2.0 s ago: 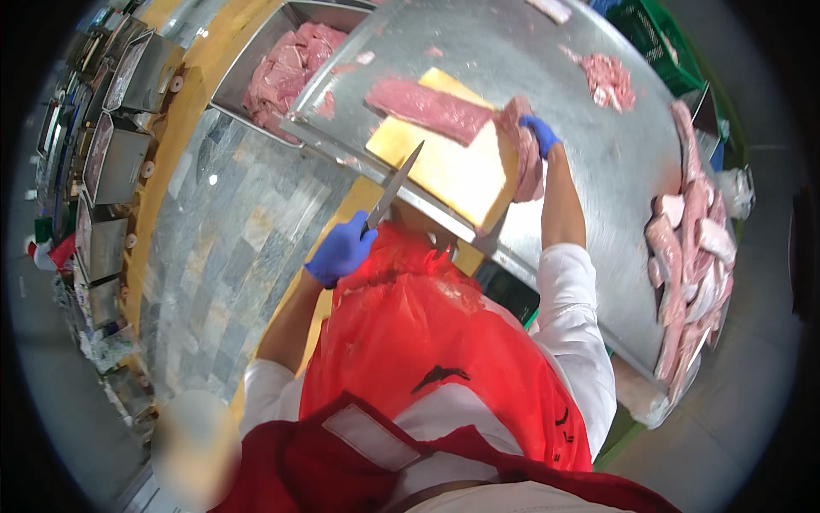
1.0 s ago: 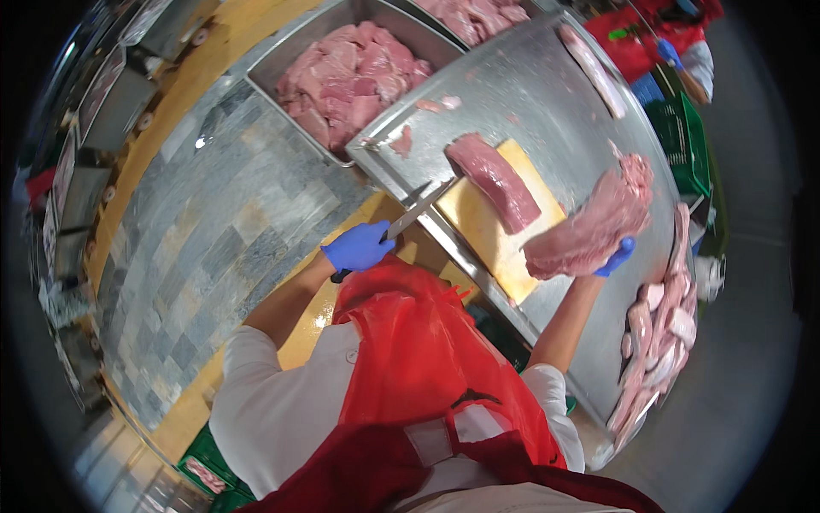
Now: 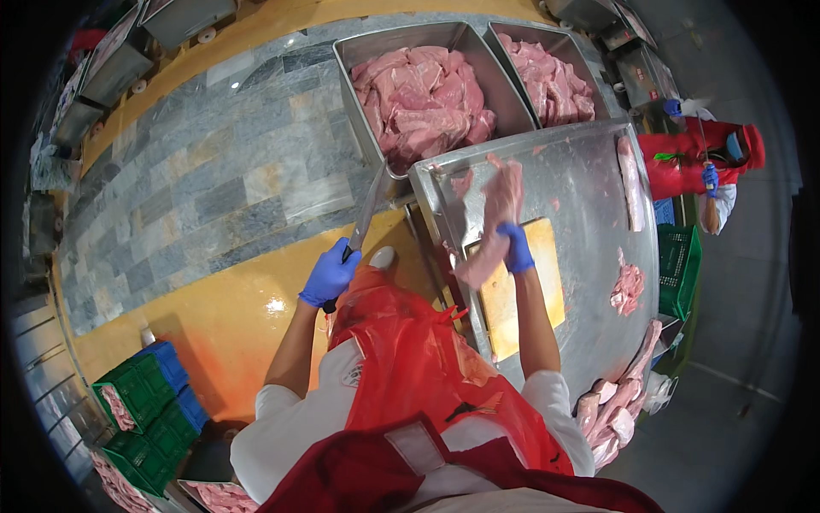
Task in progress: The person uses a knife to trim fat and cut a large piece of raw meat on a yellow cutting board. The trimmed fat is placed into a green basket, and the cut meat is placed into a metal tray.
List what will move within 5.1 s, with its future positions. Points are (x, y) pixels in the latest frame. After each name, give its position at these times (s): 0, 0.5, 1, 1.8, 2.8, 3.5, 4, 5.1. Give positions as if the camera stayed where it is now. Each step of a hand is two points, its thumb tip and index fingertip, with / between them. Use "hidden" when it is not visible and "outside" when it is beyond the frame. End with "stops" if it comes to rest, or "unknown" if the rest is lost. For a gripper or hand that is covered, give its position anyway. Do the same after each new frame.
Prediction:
black-handled knife: (363, 224) (380, 215) (492, 244) (520, 300) (538, 312) (475, 266) (480, 236) (558, 294)
short trimmed pork loin piece: (497, 224) (459, 132) hidden hidden hidden hidden hidden hidden
long whole pork loin: (587, 417) (587, 417) (587, 417) (584, 422) (526, 426) (570, 343) (571, 333) (566, 339)
left hand: (359, 255)/(354, 257) (380, 242)/(376, 243) (464, 260)/(474, 243) (500, 318)/(507, 298) (515, 332)/(522, 314) (450, 296)/(455, 276) (455, 269)/(459, 245) (544, 322)/(534, 318)
right hand: (499, 228)/(493, 217) (489, 258)/(506, 245) (480, 359)/(493, 362) (574, 398)/(574, 394) (475, 428)/(475, 420) (496, 387)/(523, 371) (554, 312)/(558, 307) (511, 367)/(505, 358)

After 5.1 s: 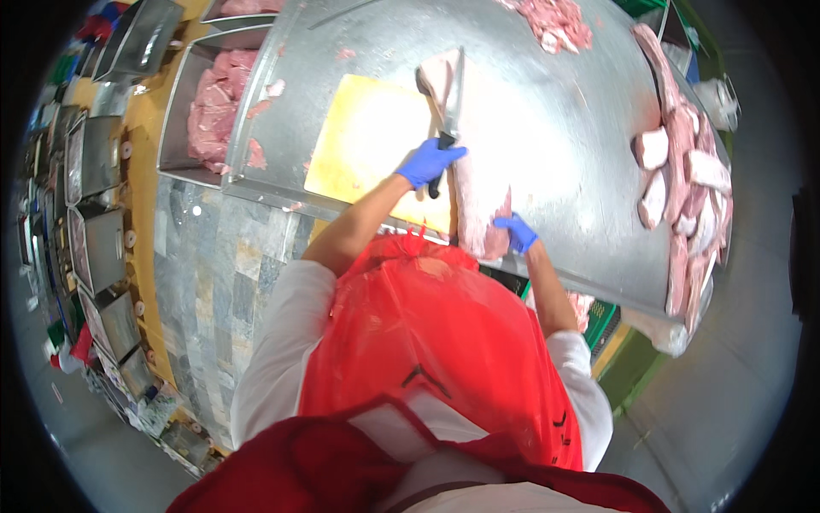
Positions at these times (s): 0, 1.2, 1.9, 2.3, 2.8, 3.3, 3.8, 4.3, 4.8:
black-handled knife: (452, 113) (296, 177) (353, 135) (362, 131) (323, 99) (288, 144) (311, 120) (311, 118) (301, 144)
long whole pork loin: (477, 160) (473, 161) (445, 182) (450, 184) (433, 177) (399, 145) (393, 139) (386, 137) (395, 145)
left hand: (464, 154)/(457, 157) (303, 216)/(300, 216) (353, 166)/(356, 167) (371, 165)/(368, 165) (344, 143)/(337, 147) (290, 172)/(289, 154) (303, 148)/(306, 126) (302, 148)/(304, 126) (289, 170)/(297, 149)
right hand: (493, 222)/(486, 214) (453, 173)/(466, 118) (539, 172)/(561, 184) (536, 197)/(529, 195) (515, 227)/(512, 208) (392, 134)/(407, 107) (341, 150)/(356, 110) (337, 149)/(355, 107) (341, 155)/(353, 113)

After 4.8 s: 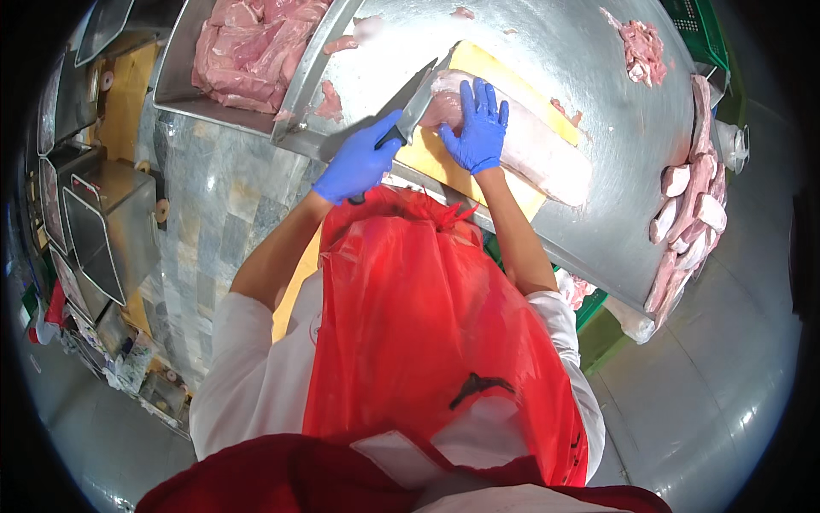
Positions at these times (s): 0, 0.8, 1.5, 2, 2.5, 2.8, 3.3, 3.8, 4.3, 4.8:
black-handled knife: (414, 109) (357, 111) (373, 81) (426, 91) (431, 101) (430, 120) (460, 101) (463, 139) (479, 122) (483, 129)
long whole pork loin: (509, 136) (504, 130) (490, 121) (498, 132) (488, 130) (491, 130) (497, 129) (500, 133) (509, 140) (508, 144)
long strip of pork fat: hidden hidden hidden hidden hidden (473, 79) (483, 83) (499, 94) (521, 110) (533, 124)
left hand: (399, 140)/(401, 111) (341, 153)/(342, 122) (366, 131)/(365, 99) (409, 124)/(412, 93) (418, 130)/(423, 98) (415, 145)/(416, 127) (448, 129)/(450, 107) (444, 171)/(453, 141) (458, 152)/(465, 117) (469, 157)/(471, 125)
right hand: (441, 126)/(466, 84) (442, 84)/(446, 57) (452, 64)/(461, 62) (459, 71)/(470, 89) (462, 77)/(465, 90) (479, 77)/(477, 88) (490, 86)/(487, 99) (515, 94)/(508, 103) (541, 115)/(532, 121) (565, 124)/(553, 126)

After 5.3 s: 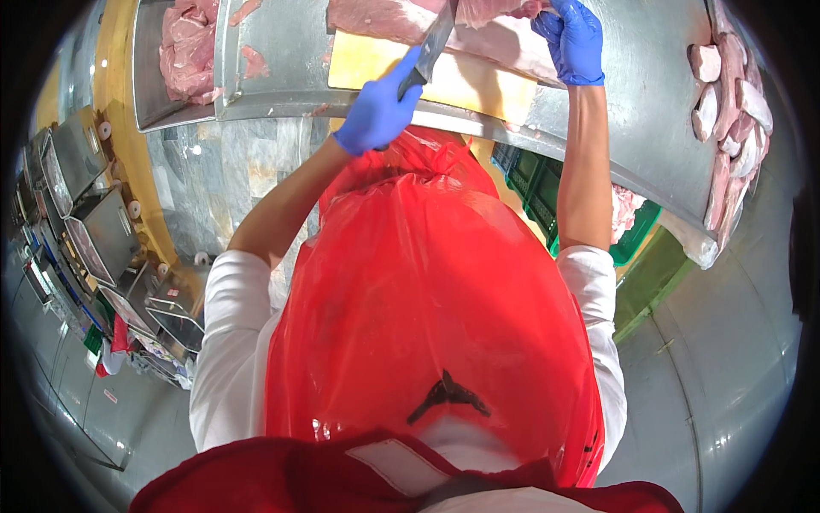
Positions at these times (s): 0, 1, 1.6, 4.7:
black-handled knife: (432, 49) (478, 48) (506, 54) (606, 101)
long whole pork loin: (455, 31) (493, 44) (509, 51) hidden
left hand: (423, 74)/(421, 38) (472, 77)/(469, 47) (513, 73)/(508, 45) (598, 131)/(599, 99)
right hand: outside (655, 37)/(655, 62) (689, 58)/(685, 82) unknown

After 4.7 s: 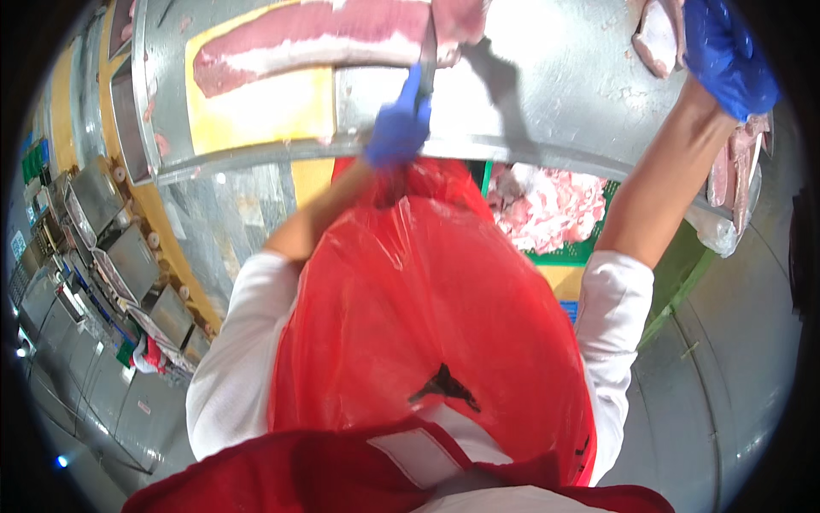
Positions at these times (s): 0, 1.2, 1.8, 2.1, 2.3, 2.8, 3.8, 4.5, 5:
black-handled knife: (427, 64) (419, 38) (307, 45) (325, 50) (354, 57) (253, 58) (274, 53) (239, 101) (221, 40)
long whole pork loin: hidden (330, 36) (330, 36) (330, 36) (318, 34) (327, 36) (298, 73) (310, 65) (309, 32)
left hand: (428, 105)/(415, 66) (395, 99)/(393, 56) (293, 105)/(292, 86) (306, 101)/(311, 91) (336, 96)/(340, 97) (258, 98)/(267, 98) (241, 87)/(254, 57) (205, 143)/(213, 115) (203, 66)/(210, 65)

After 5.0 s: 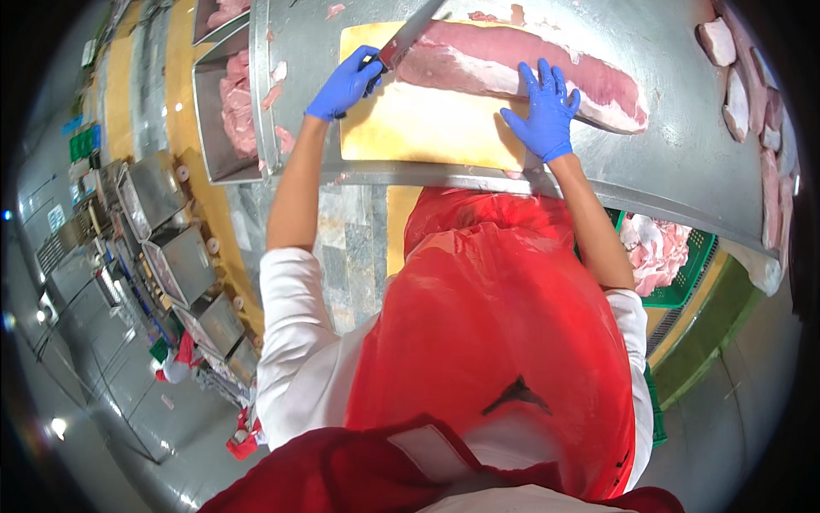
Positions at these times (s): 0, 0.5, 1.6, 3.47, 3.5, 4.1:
black-handled knife: (404, 38) (469, 38) (441, 98) (484, 49) (482, 51) (499, 55)
left hand: (380, 60)/(382, 63) (433, 26)/(415, 26) (434, 116)/(431, 122) (474, 76)/(467, 75) (473, 82)/(466, 81) (481, 78)/(475, 79)
right hand: (506, 112)/(525, 68) (517, 185)/(518, 176) (530, 101)/(552, 63) (506, 67)/(510, 64) (506, 68)/(510, 65) (516, 80)/(519, 78)

